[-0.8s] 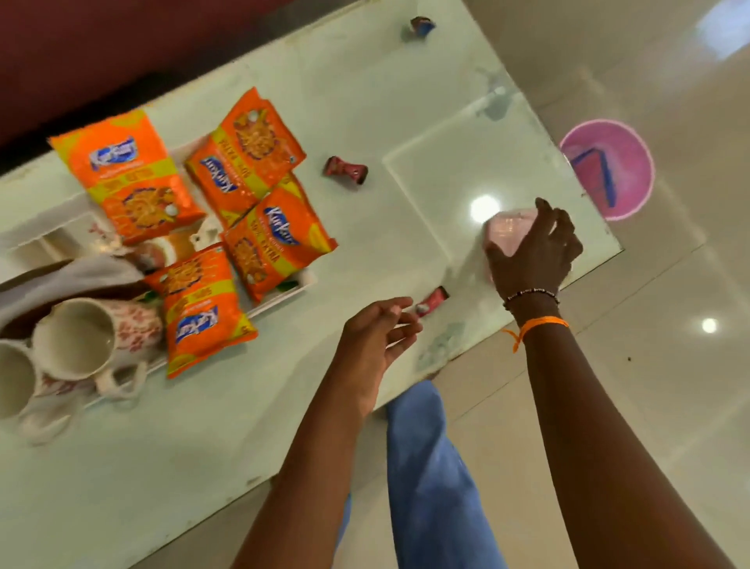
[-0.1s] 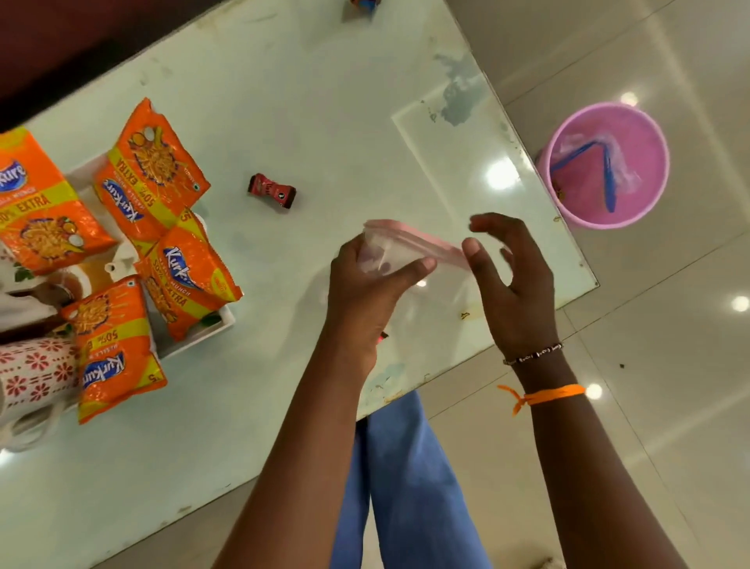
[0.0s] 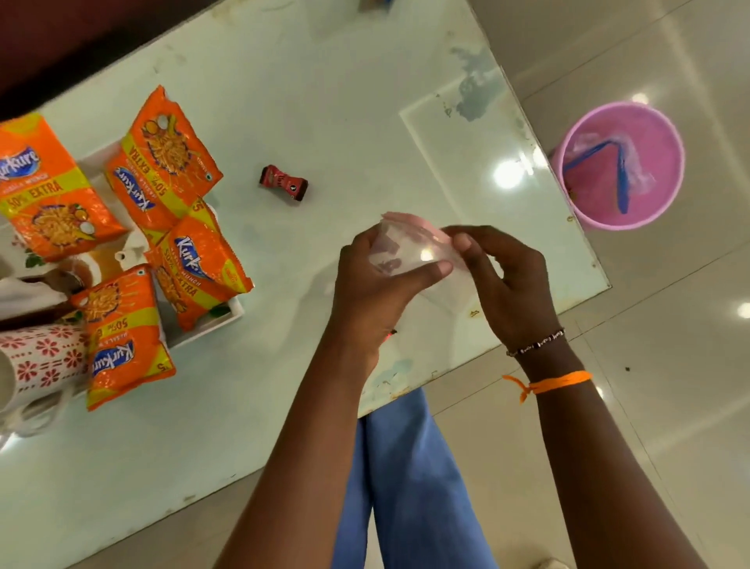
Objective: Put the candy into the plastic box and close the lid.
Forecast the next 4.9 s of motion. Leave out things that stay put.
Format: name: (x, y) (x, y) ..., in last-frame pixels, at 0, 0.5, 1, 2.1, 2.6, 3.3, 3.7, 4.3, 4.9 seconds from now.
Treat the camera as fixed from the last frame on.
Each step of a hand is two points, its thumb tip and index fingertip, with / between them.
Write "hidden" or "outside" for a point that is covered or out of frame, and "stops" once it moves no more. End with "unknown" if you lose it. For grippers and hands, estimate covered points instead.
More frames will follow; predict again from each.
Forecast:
clear plastic box: (416, 256) (365, 304) (301, 343) (299, 298) (314, 240) (329, 156) (318, 160) (296, 208) (294, 238)
pink plastic lid: (424, 231) (391, 251) (400, 226) (400, 226) (400, 226) (400, 226) (400, 226) (397, 222) (422, 197)
red wrapped candy: (366, 343) (366, 343) (366, 343) (312, 291) (320, 233) (331, 157) (321, 162) (299, 211) (295, 237)
red wrapped candy: (284, 183) (284, 183) (284, 183) (283, 184) (344, 192) (335, 161) (324, 168) (309, 217) hidden
blue and gold wrapped candy: outside outside outside outside outside outside (361, 110) (305, 197) (311, 230)
left hand: (443, 260)/(394, 225) (378, 303)/(337, 259) (319, 375)/(277, 303) (329, 322)/(267, 269) (347, 252)/(276, 220) (362, 172)/(290, 143) (351, 181)/(280, 149) (324, 232)/(249, 187) (309, 266)/(242, 211)
right hand: (458, 232)/(441, 231) (419, 234)/(409, 262) (399, 335)/(372, 302) (303, 193)/(281, 182) (349, 181)/(339, 179) (370, 51)/outside (354, 115)/(345, 111) (384, 236)/(405, 181) (437, 183)/(446, 188)

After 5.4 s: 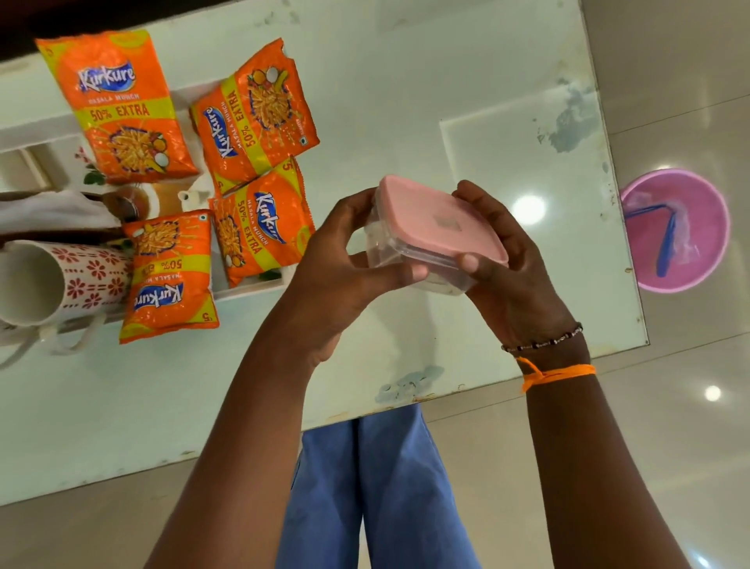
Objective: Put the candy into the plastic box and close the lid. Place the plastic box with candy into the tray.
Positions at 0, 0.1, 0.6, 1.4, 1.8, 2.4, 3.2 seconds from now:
clear plastic box: (428, 249) (431, 245) (435, 237) (484, 239) (396, 286) outside outside
pink plastic lid: (443, 219) (446, 218) (434, 215) (490, 256) (395, 301) outside outside
left hand: (429, 271)/(395, 188) (433, 269)/(399, 183) (396, 204)/(406, 206) (487, 191)/(472, 188) (367, 233)/(372, 248) outside outside
right hand: (448, 268)/(453, 193) (441, 277)/(453, 191) (493, 215)/(479, 193) (555, 172)/(498, 207) (474, 202)/(419, 244) outside (2, 136)/(13, 117)

